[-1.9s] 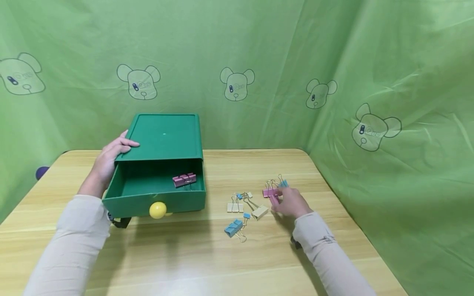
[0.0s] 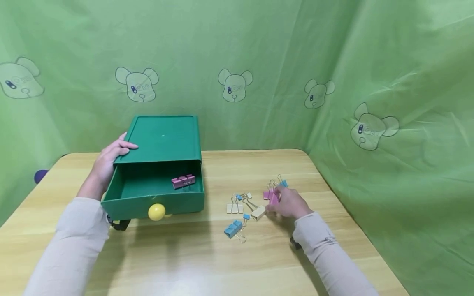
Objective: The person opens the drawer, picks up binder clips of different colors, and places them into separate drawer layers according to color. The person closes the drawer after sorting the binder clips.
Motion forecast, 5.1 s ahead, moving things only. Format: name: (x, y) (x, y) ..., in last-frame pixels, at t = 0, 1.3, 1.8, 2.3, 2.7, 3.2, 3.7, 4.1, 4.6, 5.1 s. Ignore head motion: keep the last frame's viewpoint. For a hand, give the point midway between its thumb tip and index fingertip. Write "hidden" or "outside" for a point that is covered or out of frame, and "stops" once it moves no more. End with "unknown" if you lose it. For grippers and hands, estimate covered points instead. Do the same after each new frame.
large pink binder clip: (274, 199) (265, 190) (262, 186) (259, 184) (257, 183) (256, 180) (254, 178) (252, 177) (249, 176) (247, 174)
right hand: (281, 199) (271, 190) (268, 186) (266, 185) (265, 184) (263, 182) (260, 179) (259, 178) (256, 177) (254, 175)

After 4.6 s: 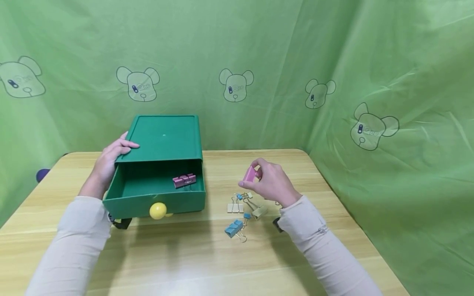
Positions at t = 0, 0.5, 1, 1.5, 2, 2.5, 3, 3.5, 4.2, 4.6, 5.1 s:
large pink binder clip: (250, 175) (247, 173) (245, 171) (241, 170) (238, 169) (234, 167) (228, 167) (225, 166) (219, 165) (215, 165) (209, 165)
right hand: (257, 176) (254, 174) (252, 173) (248, 171) (245, 170) (241, 169) (236, 168) (231, 167) (226, 166) (222, 166) (217, 167)

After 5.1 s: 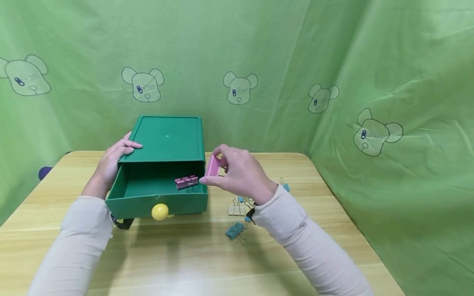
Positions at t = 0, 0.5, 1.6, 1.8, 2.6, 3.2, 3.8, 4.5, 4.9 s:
large pink binder clip: (213, 167) (207, 167) (197, 172) (195, 176) (192, 188) (188, 188) (182, 188) (175, 187) (159, 186)
right hand: (220, 169) (214, 170) (206, 174) (205, 174) (208, 170) (206, 166) (202, 176) (202, 169) (207, 161)

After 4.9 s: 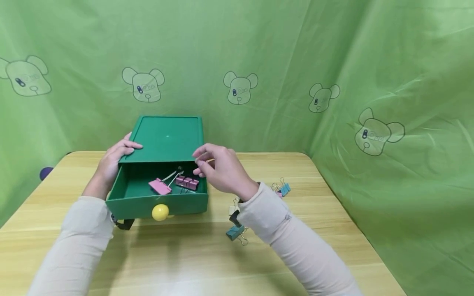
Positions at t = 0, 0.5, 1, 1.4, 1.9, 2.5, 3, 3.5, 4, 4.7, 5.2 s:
pink binder clip: hidden hidden hidden hidden (273, 199) (273, 199) (272, 198) (271, 197) (271, 198) (274, 194) (275, 190)
right hand: (208, 161) (218, 165) (235, 168) (248, 169) (265, 172) (279, 182) (279, 186) (277, 195) (279, 201) (282, 194) (282, 189)

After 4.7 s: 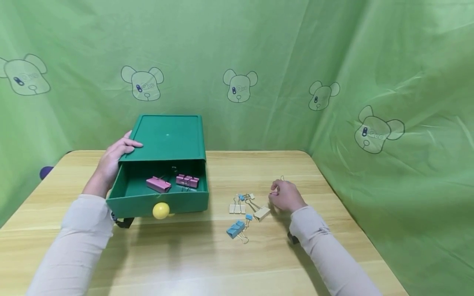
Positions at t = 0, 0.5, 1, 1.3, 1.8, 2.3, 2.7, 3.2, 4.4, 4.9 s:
pink binder clip: (274, 192) (276, 188) (275, 185) (272, 183) (268, 180) (259, 174) (253, 169) (245, 163) (224, 157) (214, 158)
right hand: (282, 192) (282, 188) (281, 186) (278, 184) (273, 179) (264, 171) (257, 166) (249, 161) (229, 156) (219, 157)

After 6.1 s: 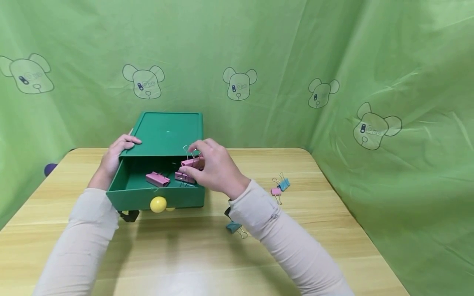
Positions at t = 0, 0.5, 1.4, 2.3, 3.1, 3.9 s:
pink binder clip: (192, 164) (192, 185) stops
right hand: (198, 161) (196, 160) (227, 159) (267, 167) (281, 183) (283, 192)

